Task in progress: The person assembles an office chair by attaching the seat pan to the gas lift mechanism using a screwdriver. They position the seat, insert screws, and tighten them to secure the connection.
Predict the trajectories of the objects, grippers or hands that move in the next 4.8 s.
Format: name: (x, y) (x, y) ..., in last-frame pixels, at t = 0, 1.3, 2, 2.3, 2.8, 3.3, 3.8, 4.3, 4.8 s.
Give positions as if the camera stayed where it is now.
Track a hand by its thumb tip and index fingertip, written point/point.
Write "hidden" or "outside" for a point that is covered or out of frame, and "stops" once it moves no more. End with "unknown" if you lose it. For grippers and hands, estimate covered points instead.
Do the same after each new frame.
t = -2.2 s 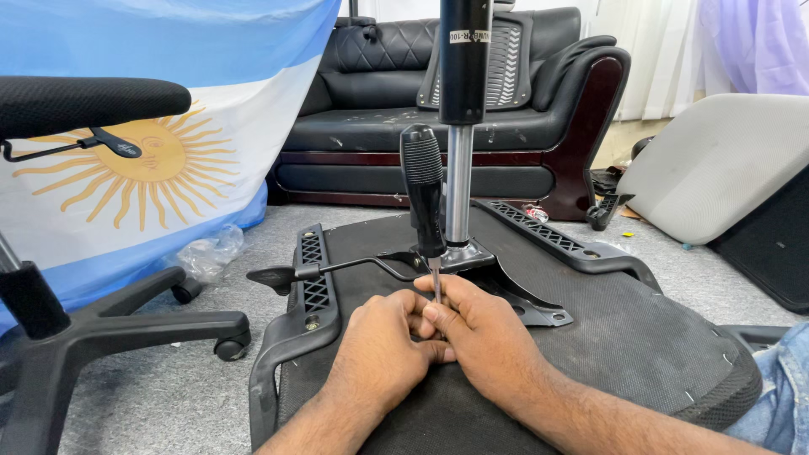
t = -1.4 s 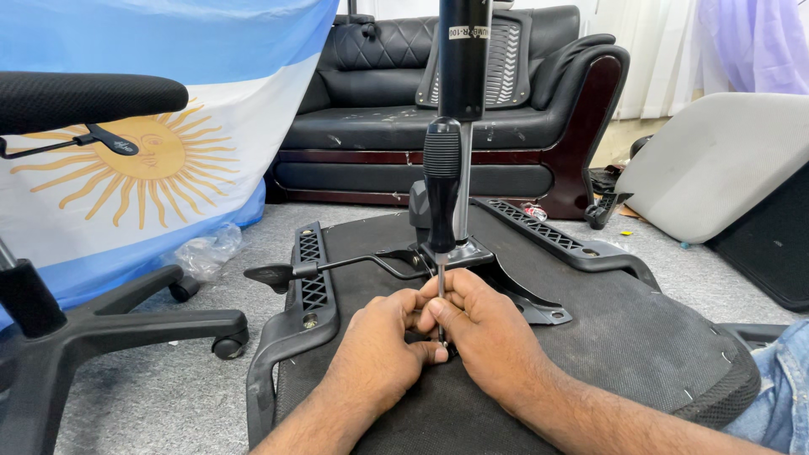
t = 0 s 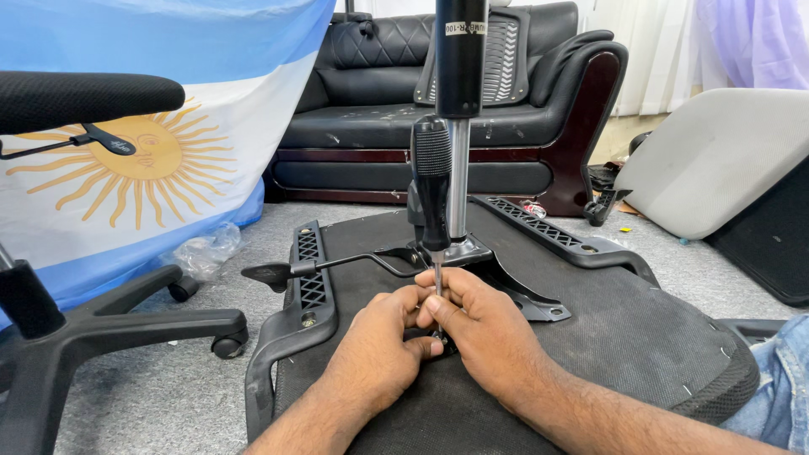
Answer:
black-handled screwdriver: (435, 227) (454, 227) (445, 226) (429, 231) (436, 229) (429, 227) (441, 225) (444, 222) (447, 221)

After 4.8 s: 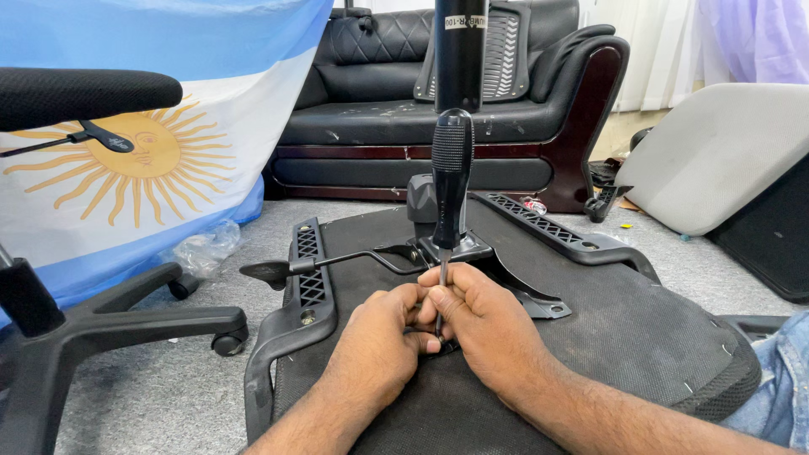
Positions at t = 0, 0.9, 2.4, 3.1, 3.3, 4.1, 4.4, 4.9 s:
black-handled screwdriver: (447, 222) (442, 226) (505, 223) (544, 289) (566, 304) (643, 372) stops
small metal screw: hidden hidden (422, 323) (530, 311) (573, 272) (783, 249) (780, 265) (751, 370)
left hand: (435, 345)/(431, 317) (443, 351)/(423, 307) (440, 334)/(428, 303) (529, 321)/(530, 295) (567, 279)/(568, 255) (742, 250)/(748, 227) (752, 267)/(759, 247) (747, 320)/(730, 298)
right hand: (436, 292)/(420, 291) (432, 292)/(418, 298) (544, 269)/(527, 279) (549, 314)/(554, 298) (558, 327)/(578, 315) (773, 256)/(757, 254) (772, 259)/(763, 261) (757, 384)/(762, 389)

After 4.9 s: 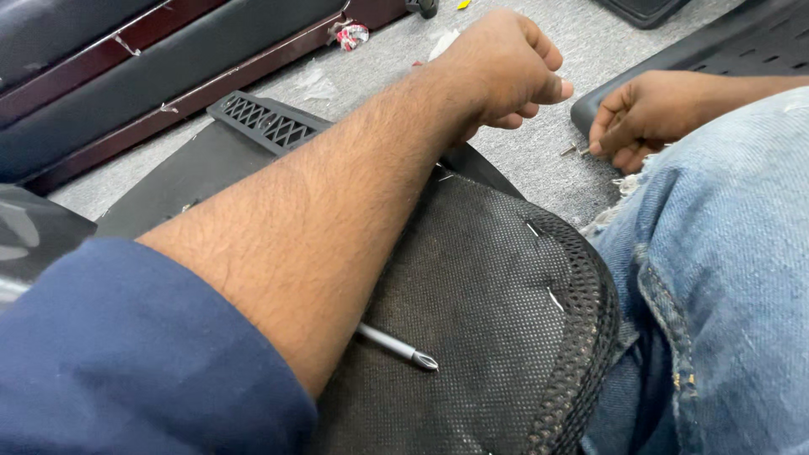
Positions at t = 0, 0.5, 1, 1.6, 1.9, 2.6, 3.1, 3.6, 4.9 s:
black-handled screwdriver: (382, 339) (382, 339) (382, 339) (280, 139) (315, 127) (332, 93) (270, 95) outside (377, 87)
black chair seat with armrests and gas lift: (404, 284) (404, 284) (404, 284) (404, 284) (228, 226) (164, 250) (63, 251) (86, 232) (116, 149)
small metal screw: (583, 152) (510, 148) stops
left hand: (571, 94)/(554, 72) (566, 75)/(552, 62) (390, 30)/(380, 16) (214, 109)/(216, 88) (326, 344)/(282, 281) outside/(205, 377) (109, 447)/(41, 350) (162, 416)/(86, 335) (139, 225)/(155, 249)
right hand: (598, 151)/(603, 154) (608, 116)/(606, 123) (529, 67)/(527, 41) (298, 183)/(316, 124) (375, 136)/(372, 121) (383, 98)/(388, 70) (314, 124)/(335, 105) (374, 50)/(363, 45) (357, 131)/(375, 124)

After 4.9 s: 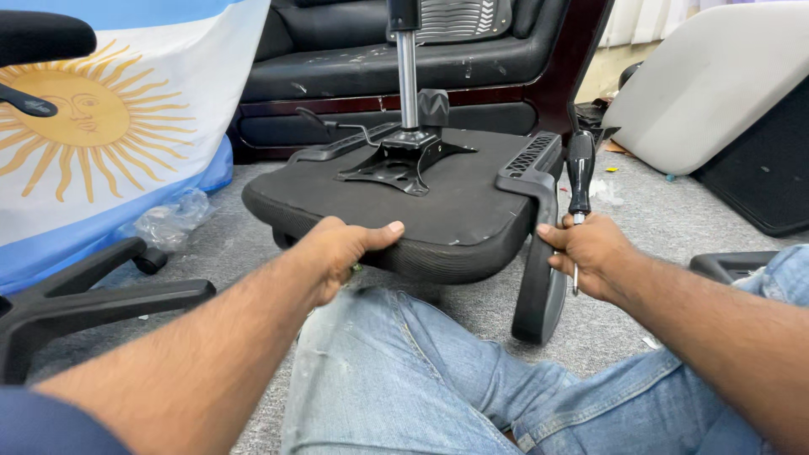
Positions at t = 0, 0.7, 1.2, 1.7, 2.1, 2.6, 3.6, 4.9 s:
black-handled screwdriver: (579, 202) (560, 179) (567, 166) (521, 168) (484, 180) (476, 174) (568, 153) (559, 199)
black chair seat with armrests and gas lift: (411, 177) (418, 170) (421, 162) (443, 165) (440, 171) (438, 165) (431, 161) (426, 178)
left hand: (399, 225)/(371, 247) (486, 265)/(393, 244) (500, 205)/(430, 238) (391, 167)/(381, 193) (353, 170)/(344, 197) (366, 173)/(353, 187) (364, 214)/(386, 236) (359, 221)/(340, 221)
right hand: (543, 226)/(562, 227) (526, 214)/(547, 212) (526, 201)/(536, 190) (485, 201)/(492, 198) (454, 218)/(467, 210) (451, 218)/(458, 209) (572, 182)/(580, 173) (560, 231)/(564, 231)

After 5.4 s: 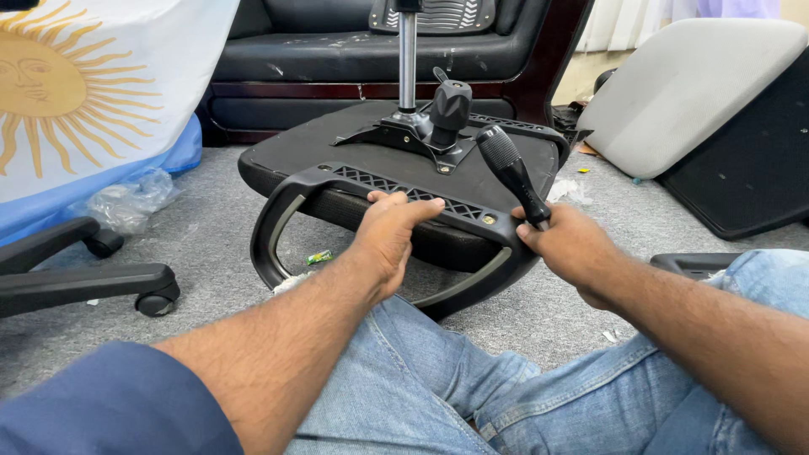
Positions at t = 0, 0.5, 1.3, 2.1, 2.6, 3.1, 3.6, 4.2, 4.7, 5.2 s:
black-handled screwdriver: (528, 200) (473, 197) (348, 203) (473, 208) (483, 169) (489, 209) (508, 238) (376, 179) (356, 157) (334, 152)
black chair seat with armrests and gas lift: (404, 164) (396, 171) (352, 175) (355, 172) (337, 233) (339, 269) (350, 278) (344, 295) stops
left hand: (436, 204)/(431, 208) (368, 186)/(360, 187) (342, 205)/(345, 218) (275, 211)/(255, 222) (207, 312)/(200, 288) (194, 413)/(161, 352) (219, 417)/(173, 348) (243, 377)/(213, 318) (235, 381)/(241, 331) (281, 313)/(271, 272)
right hand: (520, 230)/(514, 221) (445, 217)/(435, 211) (323, 231)/(307, 235) (449, 234)/(438, 227) (473, 206)/(475, 204) (524, 235)/(533, 221) (552, 256)/(538, 223) (384, 157)/(353, 177) (353, 157)/(335, 177) (317, 167)/(318, 167)

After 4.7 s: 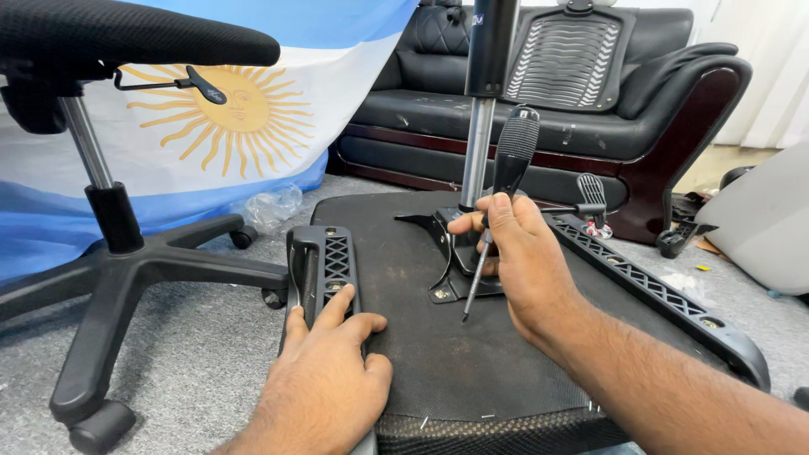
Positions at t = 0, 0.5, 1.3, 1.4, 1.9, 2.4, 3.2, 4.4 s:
black-handled screwdriver: (499, 196) (484, 190) (459, 182) (459, 183) (454, 191) (450, 191) stops
left hand: (373, 361)/(374, 323) (412, 315)/(403, 280) (447, 273)/(444, 268) (447, 276)/(443, 270) (445, 278)/(442, 268) (446, 264)/(441, 266) (447, 263)/(441, 264) (453, 266)/(427, 268)
right hand: (500, 196)/(476, 210) (470, 199)/(466, 200) (446, 194)/(442, 189) (444, 193)/(446, 181) (436, 140)/(454, 81) (439, 137)/(450, 98) (447, 125)/(434, 97) (453, 120)/(434, 92)

